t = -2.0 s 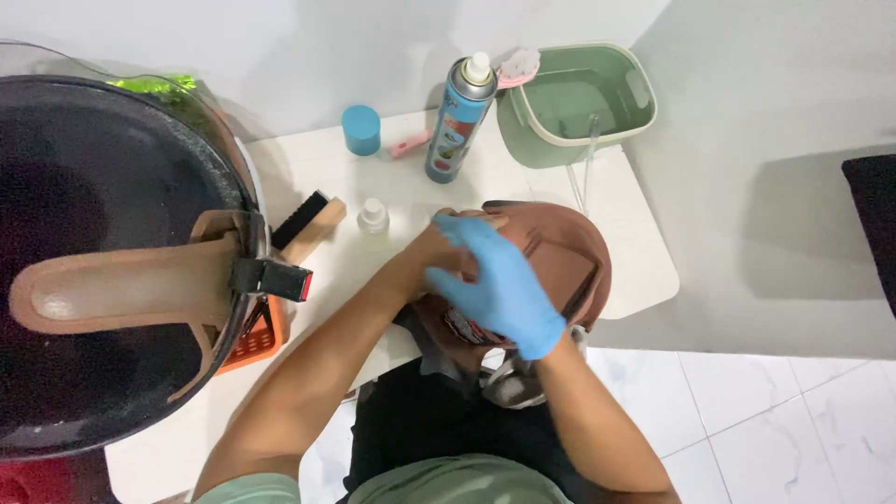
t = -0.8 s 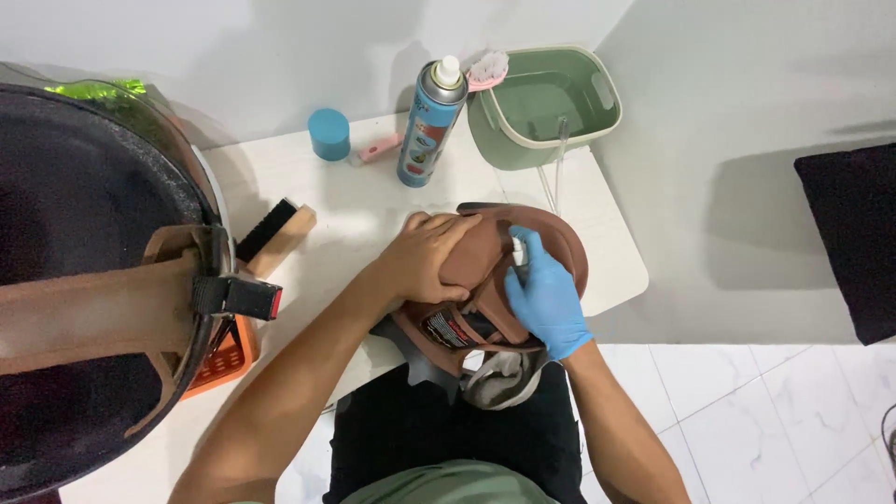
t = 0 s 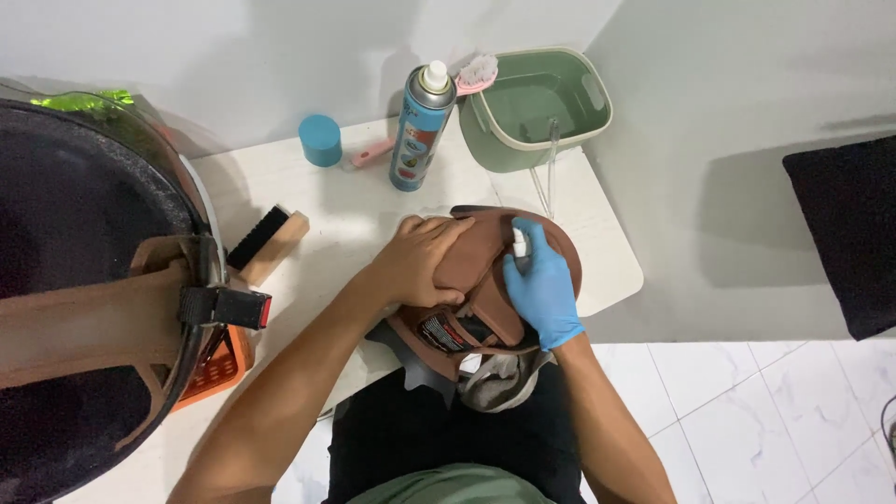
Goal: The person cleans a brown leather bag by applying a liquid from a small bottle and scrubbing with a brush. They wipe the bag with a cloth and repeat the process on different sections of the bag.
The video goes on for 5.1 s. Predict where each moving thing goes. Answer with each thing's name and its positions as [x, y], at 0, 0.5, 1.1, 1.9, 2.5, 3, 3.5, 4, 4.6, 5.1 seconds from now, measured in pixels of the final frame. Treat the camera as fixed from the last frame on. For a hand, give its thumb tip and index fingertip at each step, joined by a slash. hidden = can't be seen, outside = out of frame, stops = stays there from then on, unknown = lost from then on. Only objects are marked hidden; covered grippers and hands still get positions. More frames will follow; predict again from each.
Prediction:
small clear spray bottle: [521, 252] [499, 265] [525, 252] [332, 211] [332, 226] stops
clear toothbrush: [552, 161] [552, 161] [552, 161] [552, 161] [552, 161] [564, 130] [551, 111] [488, 285] [486, 285] [500, 251]
left hand: [460, 302]/[473, 222] [459, 300]/[472, 221] [459, 300]/[471, 221] [458, 274]/[468, 224] [462, 299]/[474, 222] stops
right hand: [509, 260]/[514, 226] [490, 279]/[488, 241] [508, 258]/[518, 227] [315, 222]/[313, 200] [540, 188]/[573, 169] [565, 143]/[569, 141] [571, 127]/[572, 133] [520, 292]/[523, 292] [520, 292]/[524, 292] [521, 273]/[525, 274]

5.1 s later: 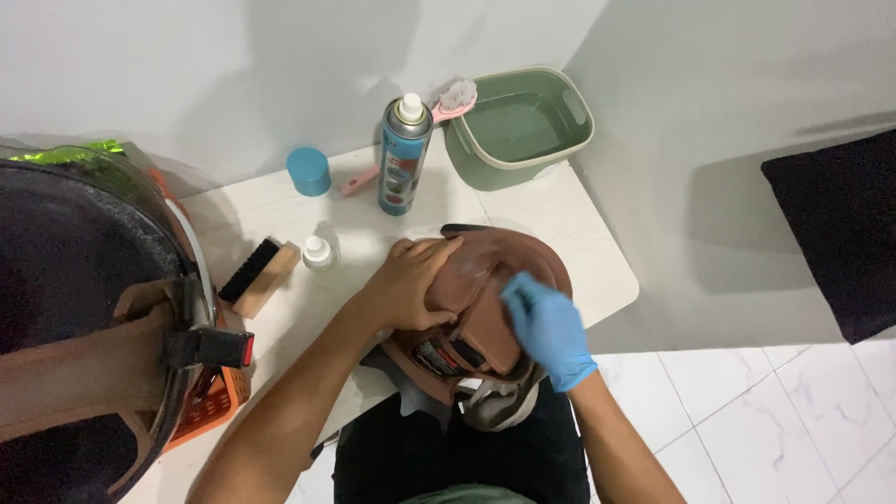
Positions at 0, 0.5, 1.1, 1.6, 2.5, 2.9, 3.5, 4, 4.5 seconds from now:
clear toothbrush: [490, 269] [500, 265] [471, 283] [488, 270] [499, 267] [497, 270] [469, 286] [496, 301] [493, 312]
right hand: [513, 288]/[517, 290] [507, 283]/[509, 281] [489, 293]/[488, 290] [503, 289]/[503, 285] [518, 288]/[519, 283] [511, 287]/[513, 284] [492, 290]/[492, 284] [524, 303]/[523, 298] [523, 313]/[521, 307]

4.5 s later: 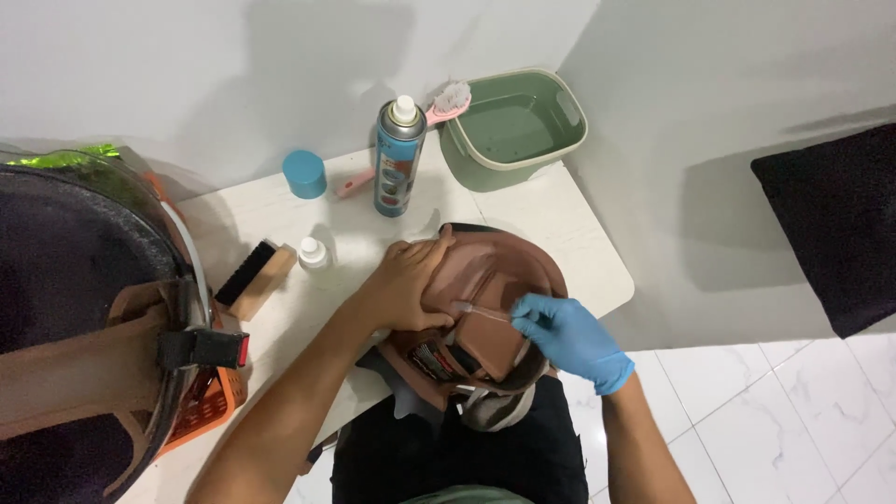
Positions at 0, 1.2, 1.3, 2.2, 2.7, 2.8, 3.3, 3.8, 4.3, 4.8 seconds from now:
clear toothbrush: [489, 314] [505, 269] [472, 303] [477, 260] [510, 263] [521, 244] [530, 138] [536, 155] [508, 264] [488, 255]
right hand: [519, 314]/[516, 308] [517, 292]/[517, 287] [499, 304]/[497, 298] [496, 283]/[492, 279] [528, 280]/[526, 276] [546, 257]/[546, 255] [547, 147]/[549, 147] [555, 170]/[560, 172] [525, 283]/[526, 280] [502, 281]/[501, 278]

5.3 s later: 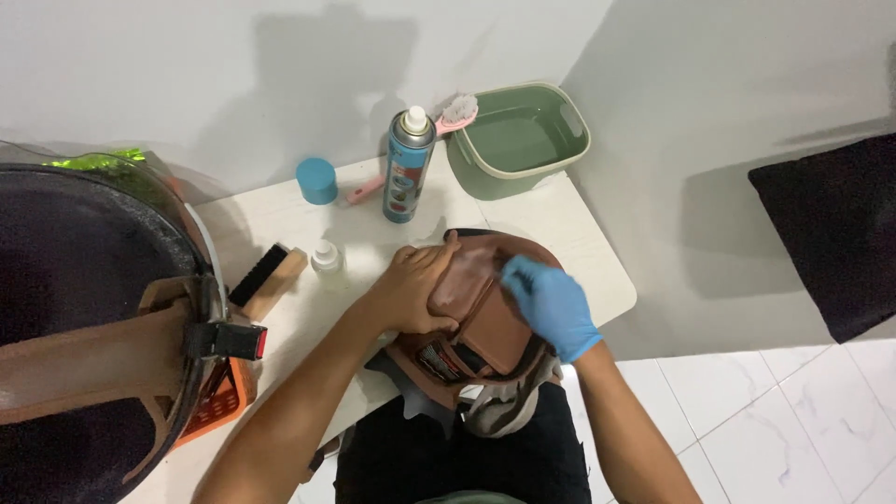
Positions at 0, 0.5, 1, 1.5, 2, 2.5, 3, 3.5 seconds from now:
clear toothbrush: [490, 266] [500, 281] [493, 294] [497, 287] [532, 186] stops
grey cloth: [500, 407] [500, 407] [500, 407] [500, 407] [500, 407] [500, 407] [500, 389] [624, 386]
right hand: [498, 289]/[498, 282] [523, 293]/[520, 283] [523, 301]/[522, 294] [523, 286]/[518, 279] [544, 216]/[543, 206] [596, 326]/[592, 332] [576, 369]/[579, 362] [674, 394]/[674, 374]

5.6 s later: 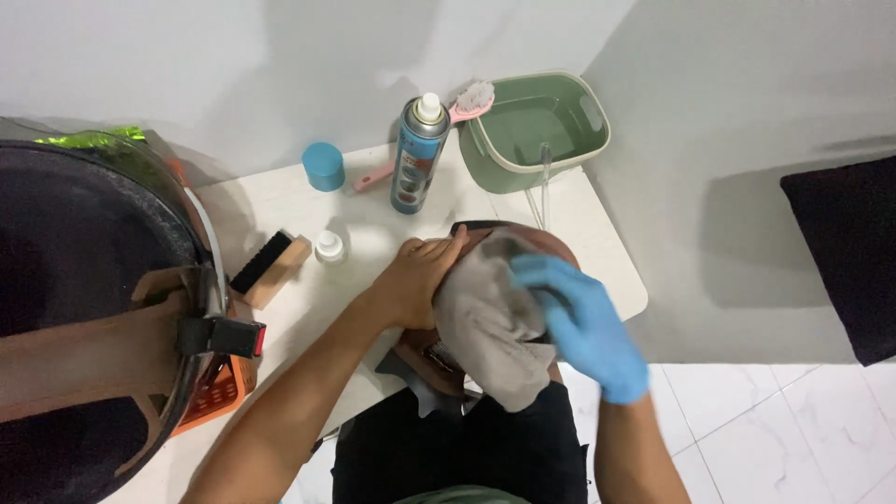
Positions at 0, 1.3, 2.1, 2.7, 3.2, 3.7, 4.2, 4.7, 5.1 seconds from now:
grey cloth: [493, 319] [500, 342] [509, 346] [501, 358] [496, 361] [507, 353] [506, 361] [504, 355] [507, 353]
left hand: [453, 321]/[463, 227] [458, 329]/[466, 225] [462, 338]/[465, 226] stops
right hand: [549, 312]/[512, 285] [477, 282]/[488, 252] [494, 280]/[479, 273] [470, 299]/[457, 293] [458, 310]/[441, 317] [485, 279]/[469, 277] [488, 303]/[468, 305] [494, 289]/[482, 285] [494, 271]/[481, 259]

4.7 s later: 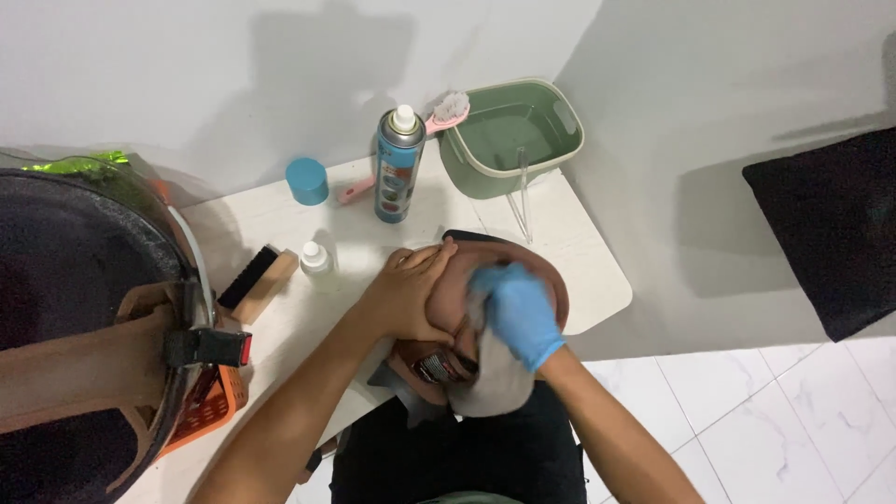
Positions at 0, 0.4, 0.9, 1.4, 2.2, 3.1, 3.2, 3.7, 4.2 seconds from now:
clear toothbrush: [525, 190] [525, 190] [525, 190] [525, 190] [525, 190] [515, 133] [509, 148] [491, 277] [493, 270]
grey cloth: [497, 361] [499, 358] [562, 408] [520, 407] stops
left hand: [455, 349]/[452, 239] [455, 348]/[453, 240] [452, 349]/[452, 244] [447, 349]/[458, 253] [462, 330]/[465, 260] [453, 330]/[463, 264] [453, 331]/[462, 264] [453, 330]/[456, 243] [453, 331]/[455, 244]
right hand: [483, 296]/[472, 292] [482, 278]/[468, 267] [616, 392]/[589, 404] [594, 400]/[593, 389] [474, 294]/[476, 281] [534, 144]/[532, 143] [524, 146]/[522, 149] [514, 284]/[512, 274] [511, 289]/[509, 285]

